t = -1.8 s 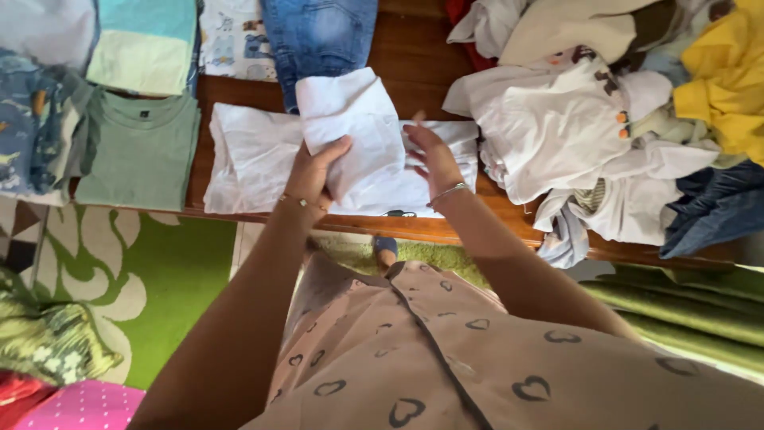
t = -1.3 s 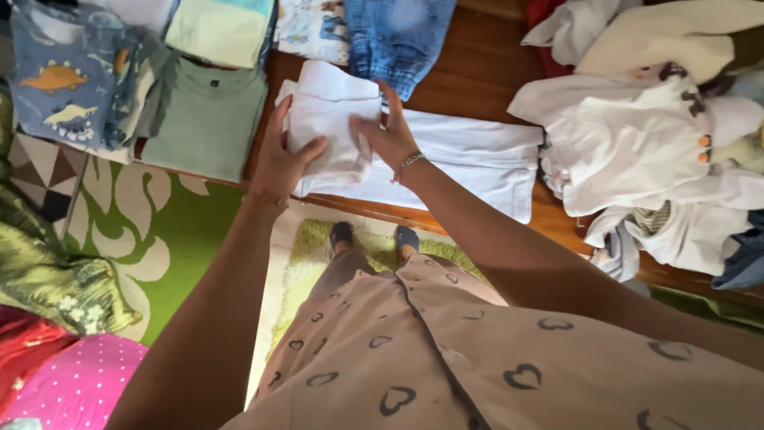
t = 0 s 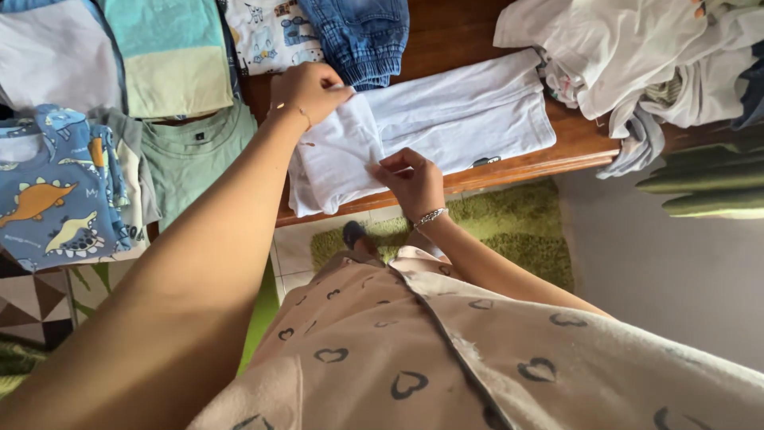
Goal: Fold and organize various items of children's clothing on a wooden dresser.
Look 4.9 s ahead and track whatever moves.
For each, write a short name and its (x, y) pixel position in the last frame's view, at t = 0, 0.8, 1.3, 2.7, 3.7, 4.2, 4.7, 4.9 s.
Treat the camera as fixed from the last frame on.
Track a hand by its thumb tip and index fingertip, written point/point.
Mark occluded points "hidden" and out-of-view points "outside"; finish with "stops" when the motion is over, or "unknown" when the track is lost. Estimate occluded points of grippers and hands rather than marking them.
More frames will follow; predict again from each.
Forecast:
small folded white shorts: (339, 153) (326, 139) (315, 137) hidden hidden hidden hidden hidden
white T-shirt with car print: (430, 125) (430, 125) (430, 125) (362, 113) (285, 106) (280, 135) (263, 113) (272, 116)
left hand: (343, 83)/(335, 86) (292, 125)/(281, 128) (308, 138)/(278, 102) (297, 96)/(321, 95) (286, 144)/(277, 119) (216, 132)/(264, 139) (243, 114)/(249, 117) (255, 137)/(214, 121)
right hand: (376, 171)/(386, 170) (341, 93)/(354, 95) (344, 134)/(350, 99) (400, 95)/(403, 68) (307, 99)/(308, 78) (328, 171)/(322, 163) (320, 88)/(324, 92) (343, 122)/(352, 122)

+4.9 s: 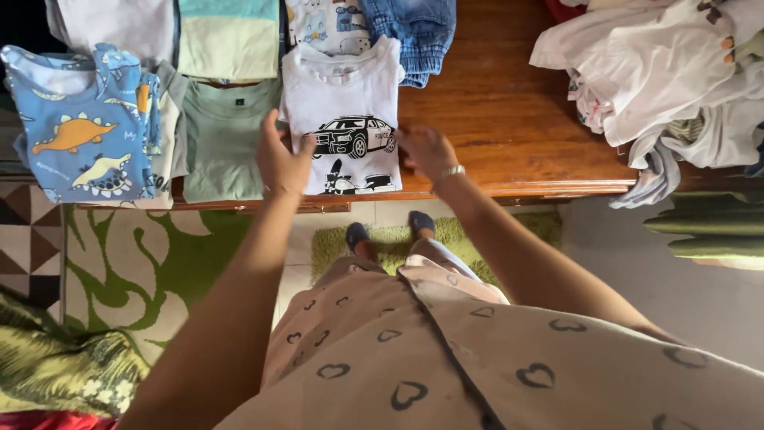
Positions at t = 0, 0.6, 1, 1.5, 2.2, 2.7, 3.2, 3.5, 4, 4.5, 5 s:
blue dinosaur top: (79, 127) (79, 127) (79, 127) (116, 145) (275, 154) (345, 130) (340, 134) (344, 138) (342, 166) (342, 183) (343, 190)
blue dinosaur shorts: hidden hidden hidden hidden hidden hidden hidden (285, 90) (285, 90) (299, 106) (286, 110)
left hand: (312, 136)/(275, 116) (356, 162)/(338, 117) (216, 172)/(213, 166) (99, 198)/(116, 209) (197, 162)/(224, 149) (307, 148)/(296, 132) (290, 122)/(274, 119) (303, 135)/(293, 126) (324, 172)/(313, 144) (326, 216)/(317, 203) (314, 220)/(310, 207)
right hand: (396, 132)/(402, 134) (353, 144)/(353, 99) (354, 151)/(351, 107) (218, 194)/(209, 189) (286, 128)/(259, 141) (369, 113)/(373, 110) (370, 102)/(394, 67) (367, 126)/(368, 109) (360, 114)/(344, 125) (327, 175)/(313, 141) (339, 149)/(312, 117)

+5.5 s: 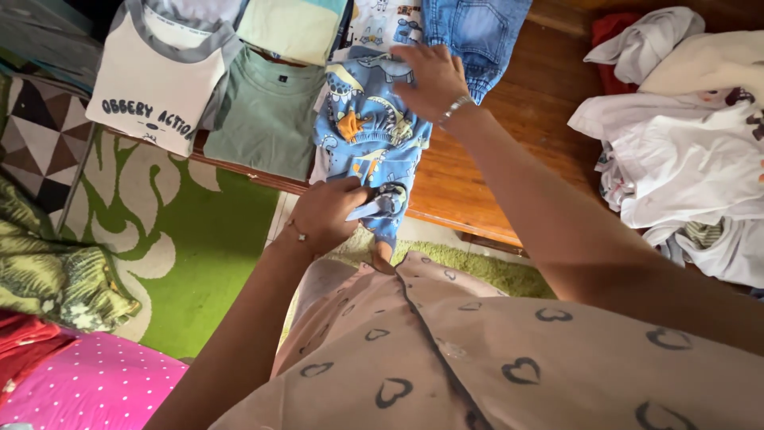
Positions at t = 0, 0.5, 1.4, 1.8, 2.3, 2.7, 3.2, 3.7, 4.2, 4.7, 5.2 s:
white T-shirt with car print: (321, 165) (321, 165) (321, 165) (321, 165) (321, 165) (321, 165) (399, 187) (351, 202) (240, 164) (223, 152) (223, 152)
blue dinosaur top: (376, 189) (383, 197) (403, 119) (401, 106) (398, 111) (393, 111) (391, 111) (356, 90) (270, 81) (247, 75) (237, 77)
left hand: (358, 217)/(368, 196) (358, 221)/(373, 201) (405, 98)/(412, 50) (379, 95)/(363, 77) (383, 137)/(356, 123) (371, 137)/(363, 133) (375, 130)/(346, 82) (253, 98)/(309, 89) (210, 72)/(208, 66) (217, 69)/(179, 29) (337, 100)/(350, 73)
right hand: (396, 75)/(393, 48) (392, 122)/(390, 103) (485, 89)/(418, 106) (437, 103)/(421, 98) (420, 147)/(437, 149) (415, 151)/(426, 164) (413, 122)/(411, 127) (401, 112)/(374, 94) (292, 96)/(300, 89) (250, 65)/(300, 26) (390, 123)/(387, 108)

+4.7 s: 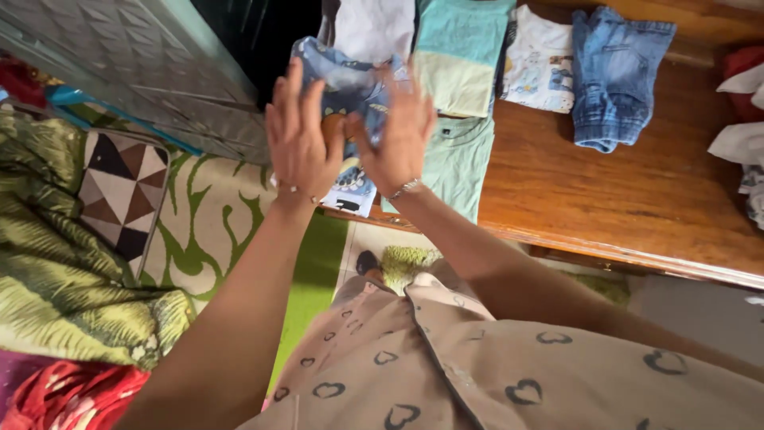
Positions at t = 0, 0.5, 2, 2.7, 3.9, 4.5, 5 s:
white T-shirt with cartoon characters: (740, 143) (740, 143) (636, 166) (645, 175) (610, 162) (594, 171) (593, 182)
left hand: (331, 118)/(301, 87) (448, 137)/(464, 112) (587, 189)/(585, 171) (663, 188)/(673, 160) (535, 218)/(538, 202) (526, 185)/(508, 169) (504, 189)/(495, 182)
right hand: (362, 112)/(414, 74) (489, 153)/(481, 138) outside (719, 257)/(723, 246) (710, 262)/(691, 243) (699, 243)/(694, 242) (694, 260)/(705, 256)

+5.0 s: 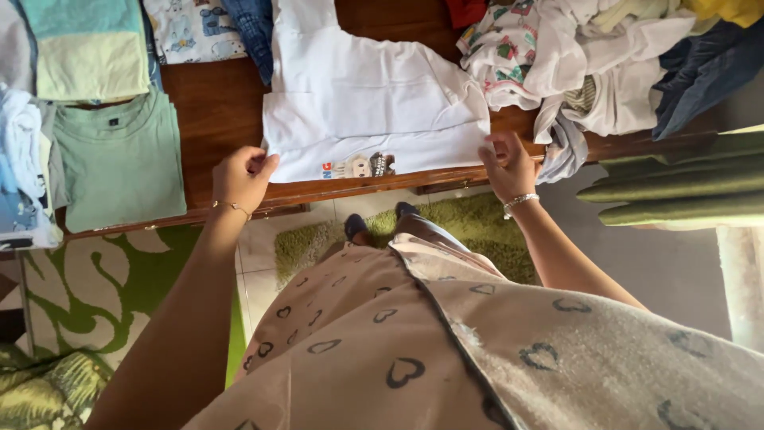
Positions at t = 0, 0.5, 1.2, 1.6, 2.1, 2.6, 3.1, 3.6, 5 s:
white T-shirt with cartoon characters: (370, 113) (365, 121) (359, 120) (361, 117) (364, 133) (369, 147) (376, 153) (370, 145) (336, 131)
left hand: (273, 157)/(265, 153) (262, 102)/(258, 95) (287, 28)/(260, 11) (259, 56)/(258, 46) (284, 110)/(265, 97) (266, 118)/(276, 108) (267, 113)/(279, 84) (267, 111)/(264, 120) (248, 149)/(228, 133)
right hand: (480, 154)/(487, 146) (446, 114)/(460, 83) (449, 95)/(448, 64) (461, 83)/(462, 76) (440, 124)/(438, 107) (421, 142)/(437, 97) (468, 132)/(461, 125) (465, 103)/(467, 101) (317, 164)/(318, 140)

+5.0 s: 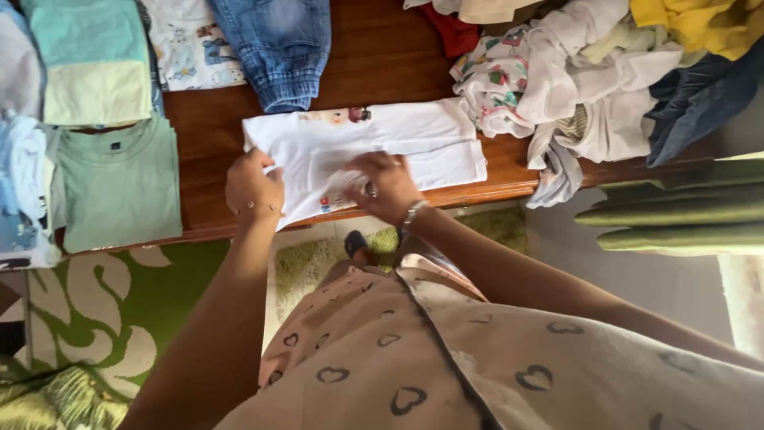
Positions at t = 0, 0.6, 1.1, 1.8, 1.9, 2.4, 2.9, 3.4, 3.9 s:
white T-shirt with cartoon characters: (362, 152) (397, 161) (508, 284) (579, 255) (578, 253) (558, 203) (538, 219) (586, 129) (454, 143)
left hand: (277, 169)/(258, 154) (284, 130)/(324, 104) (592, 274)/(607, 240) (564, 305)/(548, 272) (571, 288)/(546, 263) (539, 237)/(491, 225) (507, 223)/(477, 213) (476, 78)/(461, 90) (318, 205)/(303, 192)
right hand: (346, 187)/(347, 162) (458, 170)/(437, 126) (652, 241)/(760, 149) outside outside outside/(743, 137) outside/(733, 159) outside (472, 227)/(469, 185)

